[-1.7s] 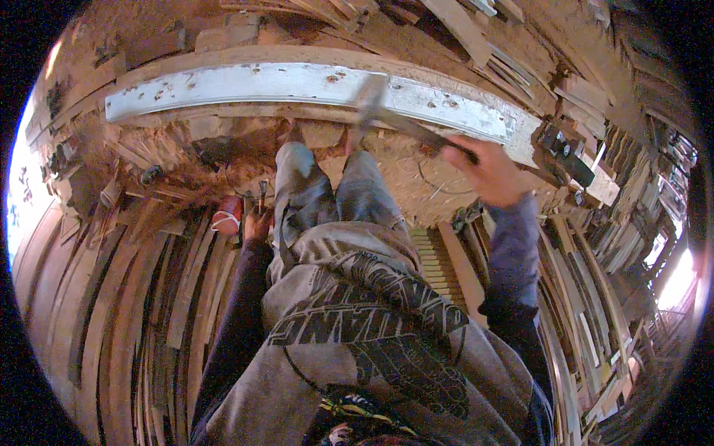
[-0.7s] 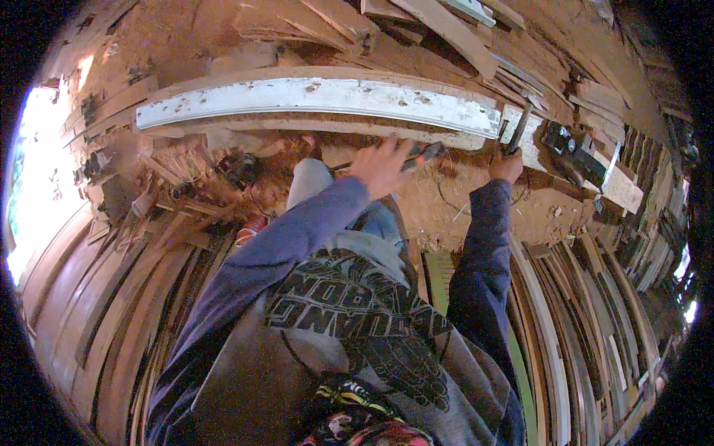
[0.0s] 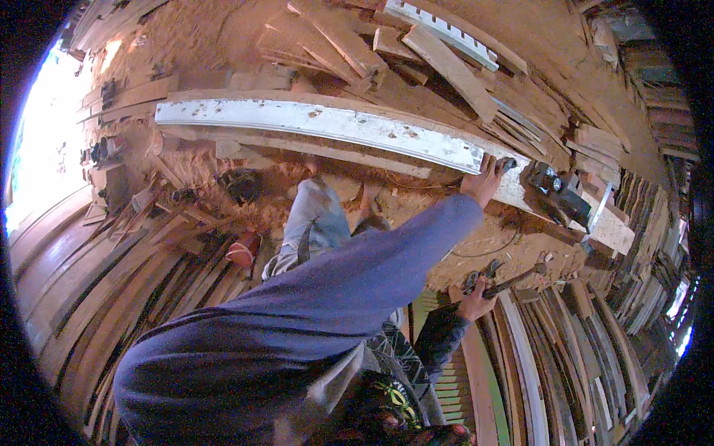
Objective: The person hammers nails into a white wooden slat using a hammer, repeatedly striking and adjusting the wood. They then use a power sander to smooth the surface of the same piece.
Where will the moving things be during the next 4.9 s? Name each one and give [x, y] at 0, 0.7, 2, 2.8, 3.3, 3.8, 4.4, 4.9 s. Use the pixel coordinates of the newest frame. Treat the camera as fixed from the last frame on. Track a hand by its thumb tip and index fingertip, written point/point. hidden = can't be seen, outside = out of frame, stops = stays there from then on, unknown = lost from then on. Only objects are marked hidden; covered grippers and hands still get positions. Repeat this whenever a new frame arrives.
hammer with dark wooden handle: [511, 282] [447, 185] [429, 152] [496, 175] [446, 176] [438, 180] stops
black and orange pincer pliers: [499, 169] [486, 175] stops
thin metal nail punch: hidden hidden [397, 103] [397, 108] [416, 120] stops
left hand: [494, 181]/[499, 162] [396, 177]/[395, 177] [377, 110]/[390, 105] [374, 110]/[388, 110] [396, 121]/[401, 116] stops
right hand: [492, 280]/[490, 273] [423, 212]/[431, 211] [437, 203]/[449, 188] [454, 195]/[473, 178] [454, 195]/[452, 182] [443, 188]/[444, 179] [438, 186]/[436, 178] [438, 191]/[435, 182]

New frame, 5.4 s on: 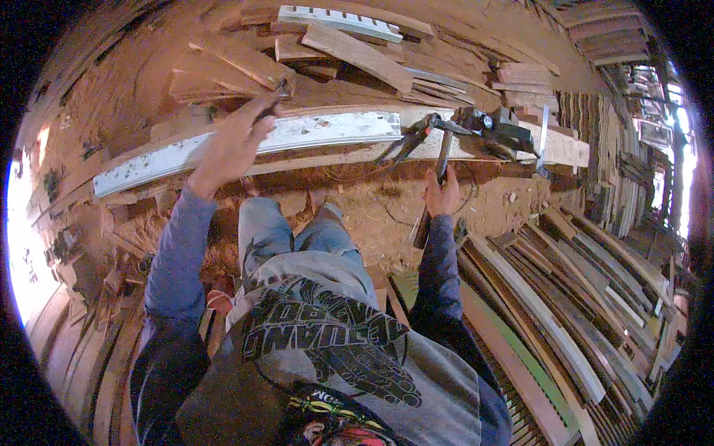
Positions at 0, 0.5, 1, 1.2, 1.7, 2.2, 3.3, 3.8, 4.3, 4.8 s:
hammer with dark wooden handle: [444, 156] [448, 143] [436, 156] [431, 157] [404, 166] [404, 166] [404, 166] [404, 166] [404, 166] hidden
black and orange pincer pliers: [413, 137] [413, 137] [413, 137] [413, 137] [416, 133] [351, 135] [259, 129] [280, 176] [248, 229] [240, 262]
thin metal nail punch: [271, 107] [208, 156] [215, 177] [200, 168] [142, 140] [145, 139] [145, 134] [168, 165] [219, 225] [214, 260]
left hand: [267, 122]/[270, 109] [216, 156]/[216, 155] [226, 175]/[224, 174] [207, 162]/[204, 164] [148, 132]/[138, 132] [151, 133]/[141, 135] [149, 131]/[140, 134] [175, 154]/[170, 149] [228, 225]/[227, 214] [220, 262]/[219, 256]
right hand: [429, 168]/[437, 165] [435, 151]/[451, 142] [429, 156]/[447, 152] [426, 146]/[450, 140] [404, 148]/[425, 140] [405, 154]/[395, 139] [328, 130]/[324, 110] [329, 187]/[336, 171] [300, 219]/[297, 202] [289, 235]/[272, 225]

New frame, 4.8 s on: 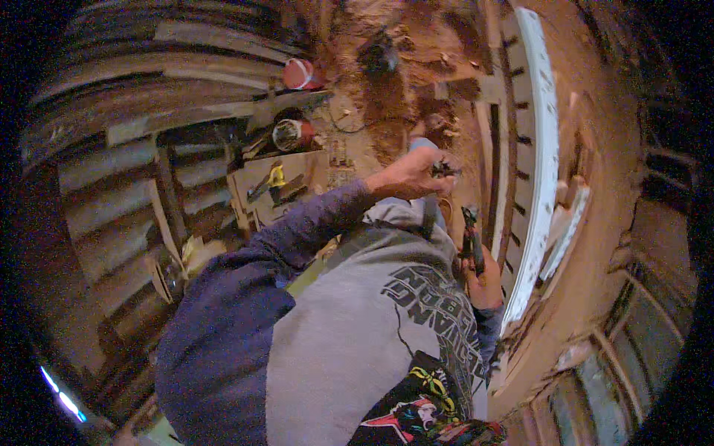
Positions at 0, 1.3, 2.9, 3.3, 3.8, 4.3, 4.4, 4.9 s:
hammer with dark wooden handle: hidden [502, 342] [528, 242] [523, 280] [517, 282] [514, 284] [512, 292] [530, 249]
black and orange pincer pliers: [472, 236] hidden [534, 325] stops
left hand: [447, 182]/[447, 175] [372, 148]/[368, 143] [372, 149]/[369, 148] [467, 176]/[464, 188] [591, 431]/outside outside outside outside
right hand: [467, 260]/[472, 241] [493, 330]/[495, 331] [515, 262]/[512, 259] [510, 298]/[508, 295] [505, 301]/[504, 300] [502, 302]/[501, 301] [499, 308]/[496, 306] [518, 270]/[517, 268]

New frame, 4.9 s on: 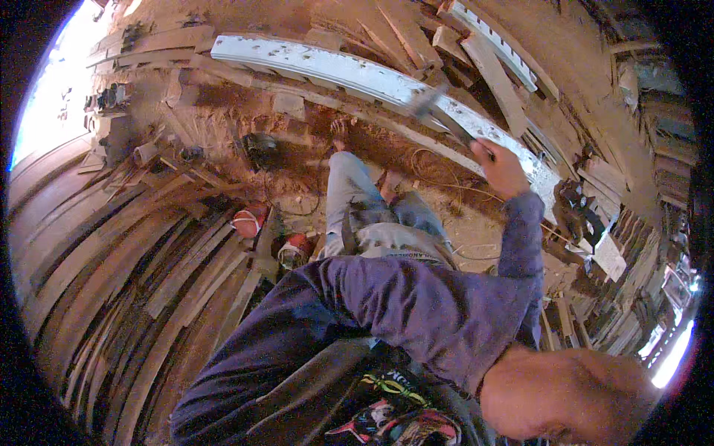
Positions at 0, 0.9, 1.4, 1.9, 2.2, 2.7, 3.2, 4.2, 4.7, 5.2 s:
hammer with dark wooden handle: [453, 126] [490, 145] [453, 132] [434, 122] [492, 141] [501, 146] [479, 141] [521, 177] [474, 134] [372, 77]
thin metal nail punch: hidden [265, 154] [264, 65] [270, 73] [272, 78] [271, 76] [271, 74] [274, 76] [271, 80] [230, 72]
right hand: [475, 147]/[479, 141] [507, 165]/[511, 163] [472, 154]/[478, 149] [448, 154]/[457, 141] [484, 172]/[485, 166] [482, 167]/[479, 167] [472, 169]/[479, 170] [521, 196]/[520, 197] [484, 151]/[485, 149] [388, 95]/[405, 95]

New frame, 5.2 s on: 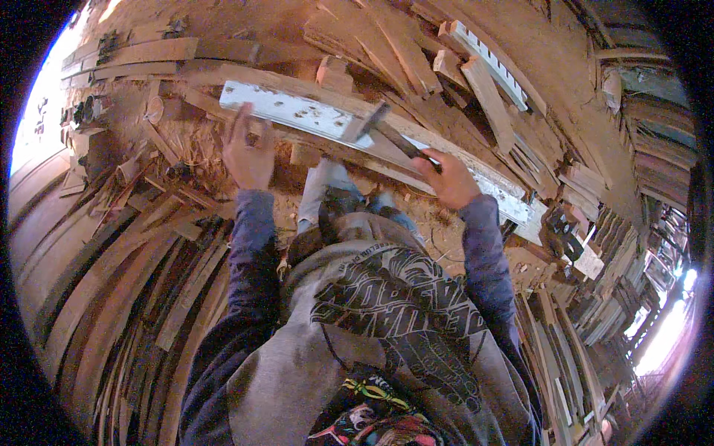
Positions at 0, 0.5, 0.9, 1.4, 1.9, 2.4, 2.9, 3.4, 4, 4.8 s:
hammer with dark wooden handle: [397, 138] [397, 142] [408, 149] [354, 123] [310, 103] [304, 107] [322, 104] [314, 103] [299, 93] [332, 108]
thin metal nail punch: [248, 129] [225, 102] [225, 100] [235, 96] [246, 93] [228, 103] [211, 127] [225, 91] [221, 93] [229, 87]
left hand: [267, 122]/[247, 105] [245, 101]/[237, 99] [236, 98]/[234, 95] [232, 104]/[230, 96] [251, 96]/[244, 88] [236, 106]/[239, 97] [216, 129]/[219, 124] [237, 91]/[236, 89] [234, 90]/[234, 90] [262, 95]/[229, 76]
right hand: [416, 164]/[426, 156] [410, 166]/[418, 157] [417, 169]/[428, 166] [369, 147]/[377, 140] [320, 121]/[339, 112] [313, 123]/[335, 113] [331, 122]/[355, 114] [318, 122]/[346, 113] [307, 114]/[335, 107] [336, 129]/[362, 120]

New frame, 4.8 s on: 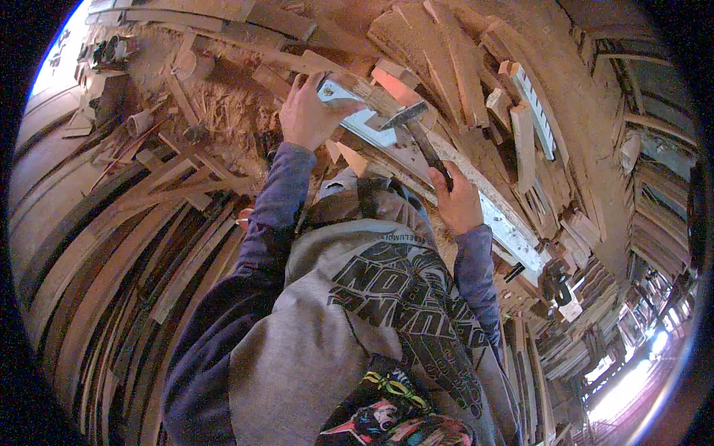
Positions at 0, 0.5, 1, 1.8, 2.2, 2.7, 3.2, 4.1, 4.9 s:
hammer with dark wooden handle: [425, 145] [409, 124] [415, 121] [407, 129] [430, 143] [494, 184] [474, 161] [449, 144] [483, 147]
thin metal nail punch: [320, 84] [308, 84] [308, 86] [306, 86] [300, 72] [364, 81] [389, 89] [378, 92] [385, 98]
left hand: [356, 105]/[322, 70] [333, 92]/[315, 80] [334, 93]/[317, 83] [334, 93]/[318, 83] [308, 67]/[314, 62] [362, 78]/[366, 74] [375, 97]/[380, 95] [369, 100]/[365, 97] [382, 110]/[381, 102]
right hand: [430, 171]/[445, 162] [414, 147]/[431, 137] [415, 159]/[429, 144] [410, 159]/[423, 146] [433, 174]/[444, 165] [489, 199]/[483, 186] [462, 200]/[474, 184] [463, 183]/[480, 154] [464, 179]/[472, 165]

